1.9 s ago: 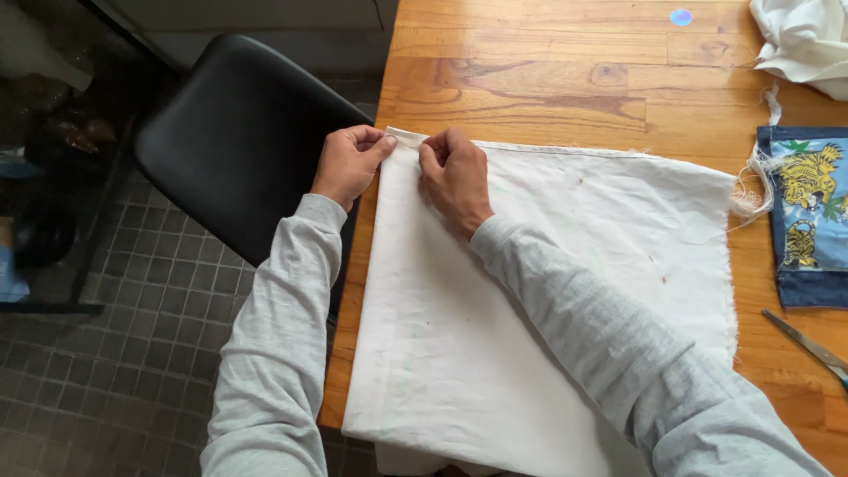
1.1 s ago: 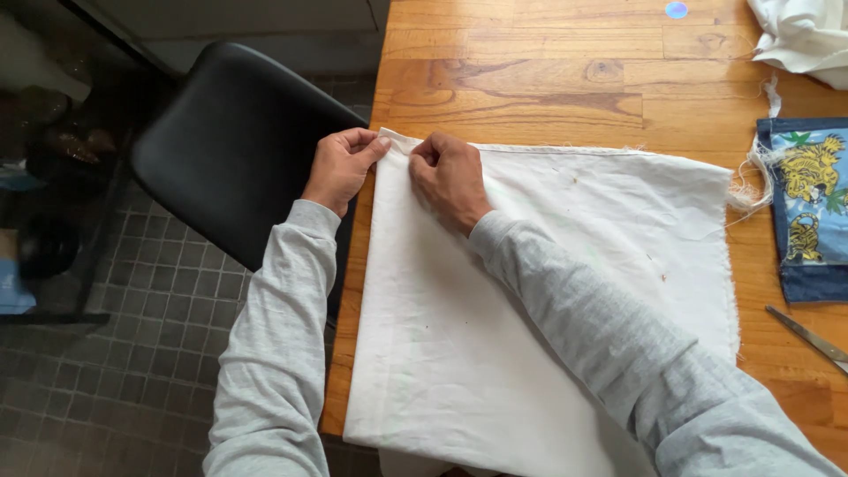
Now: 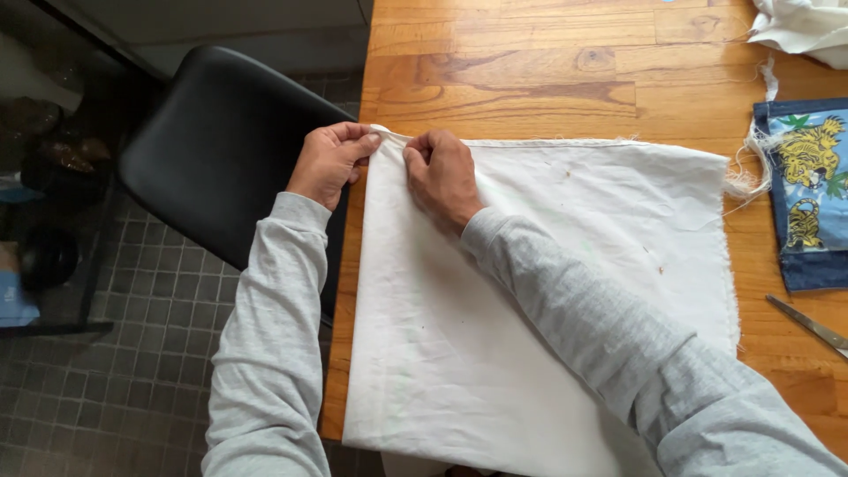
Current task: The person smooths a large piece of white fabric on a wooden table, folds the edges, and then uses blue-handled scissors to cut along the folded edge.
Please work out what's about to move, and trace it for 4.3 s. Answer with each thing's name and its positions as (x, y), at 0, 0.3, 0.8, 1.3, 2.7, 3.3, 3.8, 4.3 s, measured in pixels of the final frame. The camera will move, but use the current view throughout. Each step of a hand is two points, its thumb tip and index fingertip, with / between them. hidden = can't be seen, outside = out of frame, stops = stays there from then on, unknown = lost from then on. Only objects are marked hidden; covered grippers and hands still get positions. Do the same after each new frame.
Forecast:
large white fabric piece: (523, 318) (521, 320) (540, 321) (550, 327) (577, 252) (576, 285) (584, 266) (607, 279)
left hand: (379, 140)/(378, 133) (379, 137)/(377, 136) (363, 156)/(351, 142) (444, 288)/(423, 223) (472, 449)/(432, 372) outside/(424, 476) outside outside
right hand: (409, 150)/(409, 150) (406, 150)/(407, 149) (513, 155)/(506, 114) (679, 179)/(685, 179) outside/(657, 398) outside/(745, 447) (788, 474)/(801, 440) (792, 354)/(813, 364)

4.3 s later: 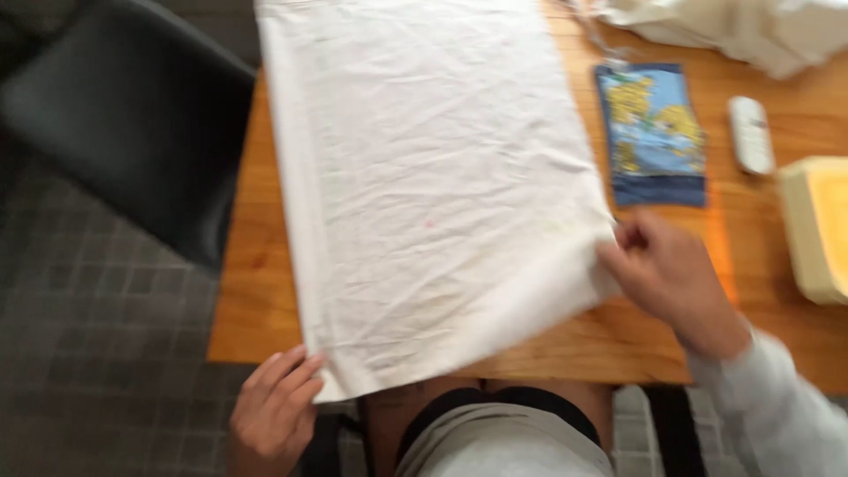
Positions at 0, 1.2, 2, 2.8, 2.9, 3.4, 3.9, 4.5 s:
large white fabric piece: (444, 172) (460, 214) (467, 187) (474, 196) (469, 203) (469, 221) (480, 162) (466, 177)
blue-handled scissors: hidden (713, 270) (705, 173) (695, 222) (694, 219) (700, 193) (727, 246) (617, 150)
left hand: (307, 394)/(323, 383) (370, 326)/(351, 290) (361, 194)/(311, 111) (428, 317)/(419, 231) (427, 349)/(424, 268) (483, 293)/(479, 212) (488, 205)/(481, 119) (455, 274)/(444, 185)
right hand: (604, 248)/(621, 256) (696, 304)/(710, 315) (695, 201)/(707, 171) (700, 249)/(704, 216) (702, 250)/(696, 210) (697, 227)/(713, 174) (727, 287)/(733, 250) (629, 185)/(618, 166)

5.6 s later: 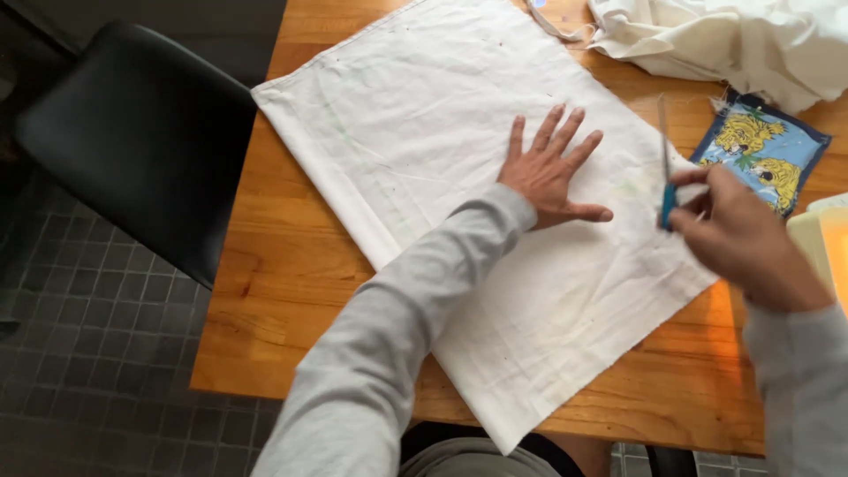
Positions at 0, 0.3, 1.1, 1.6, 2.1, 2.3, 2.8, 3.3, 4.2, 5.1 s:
large white fabric piece: (484, 179) (493, 184) (498, 211) (502, 207) (504, 205) (503, 206) (506, 203) (507, 204) (502, 203) (499, 200)
blue-handled scissors: (666, 179) (610, 331) outside (454, 453) (454, 454) (453, 455) (460, 451) (457, 436) (465, 434) (460, 412)
left hand: (613, 218)/(599, 131) (478, 308)/(460, 226) (426, 378)/(435, 373) (440, 383)/(445, 382) (443, 366)/(438, 384) (444, 371)/(436, 385) (444, 372)/(436, 389) stops
right hand: (671, 215)/(669, 186) (618, 372)/(605, 339) outside outside/(438, 458) outside/(442, 460) outside/(440, 466) outside/(447, 468) outside/(441, 451) outside/(450, 446) (465, 449)/(449, 438)

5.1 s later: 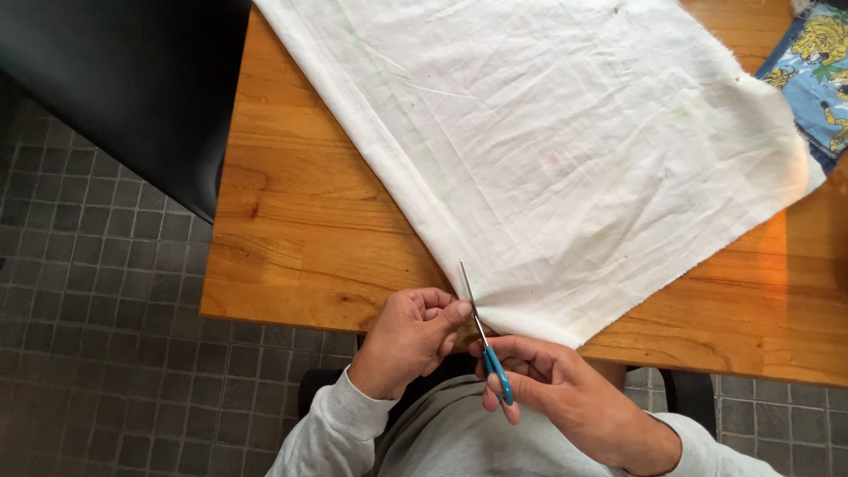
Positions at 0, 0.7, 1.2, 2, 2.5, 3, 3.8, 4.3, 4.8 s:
blue-handled scissors: (484, 339) (481, 331) (478, 320) (481, 322) (477, 320) (477, 326) (475, 320) (469, 309) (468, 296)
left hand: (469, 304)/(461, 320) (469, 303)/(461, 322) (470, 306)/(459, 325) (472, 305)/(462, 323) (461, 285)/(454, 306) (458, 278)/(452, 300) (457, 283)/(455, 298) (458, 284)/(447, 302) (460, 284)/(447, 302)
right hand: (490, 375)/(470, 364) (486, 371)/(468, 356) (482, 356)/(463, 345) (489, 357)/(470, 363) (482, 359)/(460, 340) (483, 365)/(458, 343) (485, 361)/(465, 345) (474, 337)/(447, 329) (472, 325)/(447, 322)

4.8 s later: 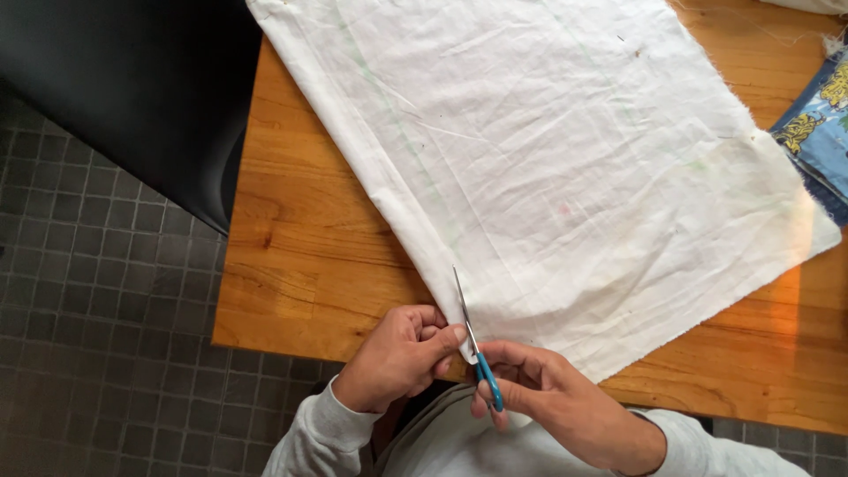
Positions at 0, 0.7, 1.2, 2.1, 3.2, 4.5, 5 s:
blue-handled scissors: (476, 347) (476, 334) (473, 323) (472, 309) (468, 287) (467, 271) (467, 258)
left hand: (467, 328)/(454, 345) (464, 328)/(457, 345) (465, 330)/(448, 355) (462, 334)/(448, 353) (460, 338)/(443, 358) (460, 347)/(451, 362) (461, 351)/(445, 372)
right hand: (479, 382)/(454, 370) (482, 365)/(456, 356) (479, 354)/(457, 350) (477, 342)/(461, 342) (473, 318)/(450, 310) (471, 307)/(462, 312) (483, 287)/(458, 287)

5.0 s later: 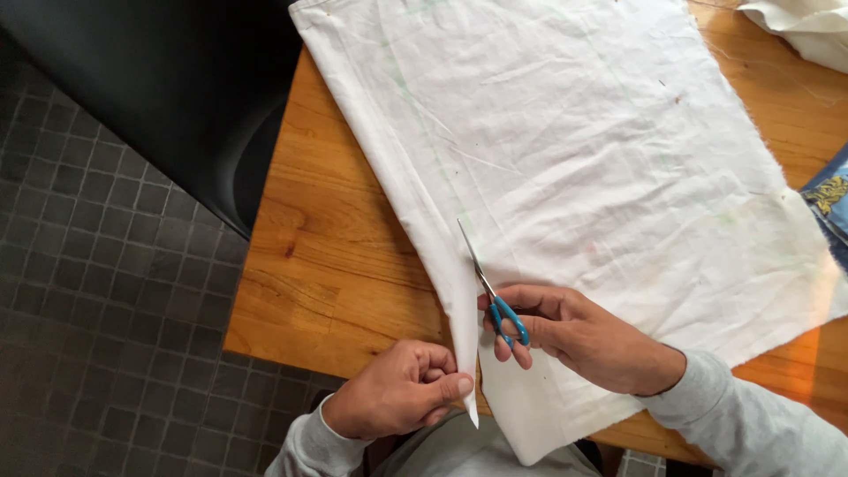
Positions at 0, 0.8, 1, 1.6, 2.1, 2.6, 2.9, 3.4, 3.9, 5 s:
large white fabric piece: (570, 192) (568, 192) (570, 191) (570, 188) (568, 188) (559, 214) (537, 241) (555, 245) (556, 176) (572, 206)
blue-handled scissors: (490, 293) (486, 283) (485, 281) (482, 268) (475, 257) (482, 298) (505, 367) (620, 316) (611, 311) (759, 262)
left hand: (474, 382)/(456, 403) (476, 383)/(455, 404) (476, 383)/(459, 405) (473, 384)/(455, 404) (470, 384)/(453, 401) (479, 425)/(459, 443) outside (430, 245)/(401, 173) (464, 168)/(463, 88) (443, 199)/(415, 102)
right hand: (505, 324)/(478, 320) (496, 314)/(479, 315) (500, 313)/(473, 305) (493, 302)/(480, 305) (487, 284)/(477, 294) (499, 329)/(477, 329) (528, 402)/(499, 383) (637, 357)/(610, 317) (620, 355)/(597, 310) (747, 296)/(772, 276)

